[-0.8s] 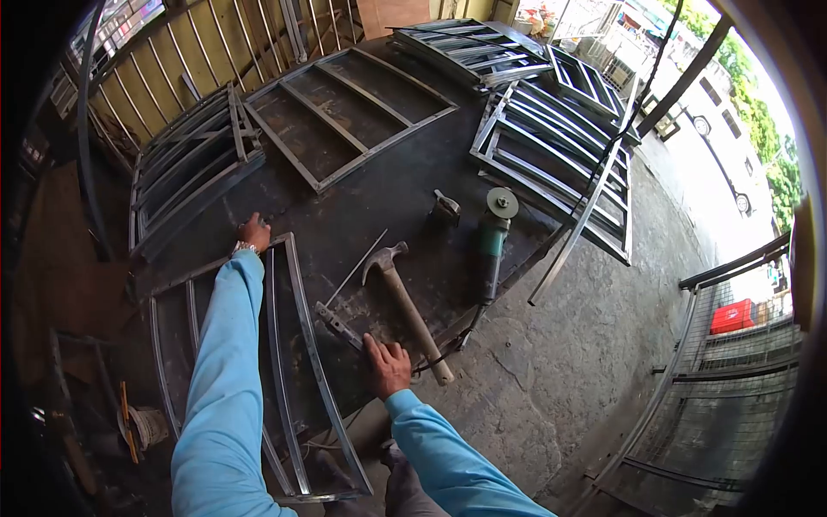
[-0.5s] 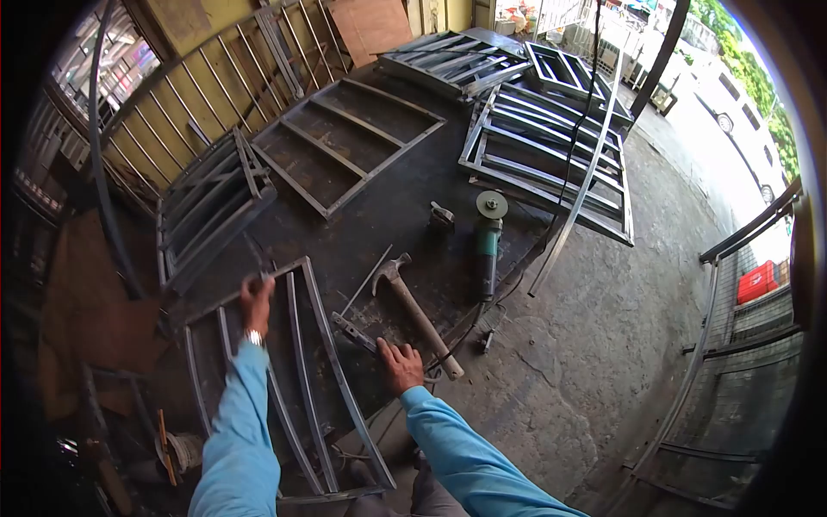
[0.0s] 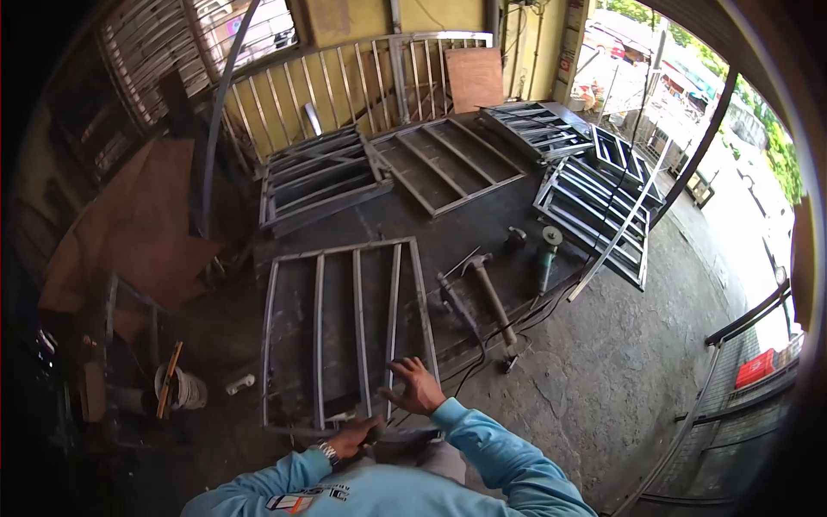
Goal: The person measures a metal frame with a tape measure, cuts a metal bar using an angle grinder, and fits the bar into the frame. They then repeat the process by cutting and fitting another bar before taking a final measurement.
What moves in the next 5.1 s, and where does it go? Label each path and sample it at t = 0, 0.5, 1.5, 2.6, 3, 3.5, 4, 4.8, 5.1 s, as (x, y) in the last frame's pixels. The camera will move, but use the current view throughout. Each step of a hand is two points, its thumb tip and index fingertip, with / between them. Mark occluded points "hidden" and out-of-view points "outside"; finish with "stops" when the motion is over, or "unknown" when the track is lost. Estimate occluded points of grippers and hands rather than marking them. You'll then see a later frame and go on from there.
tape measure with yellow blade: (373, 432) (350, 464) (484, 427) (459, 418) stops
short square metal bar: (359, 331) (359, 331) (359, 331) (360, 372) (362, 376) (364, 381) stops
left hand: (378, 420)/(381, 424) (347, 465)/(355, 460) (328, 408)/(330, 396) (352, 394)/(360, 387) stops
right hand: (388, 390)/(394, 363) (343, 474)/(348, 456) (479, 427)/(480, 426) (457, 418)/(458, 416) stops

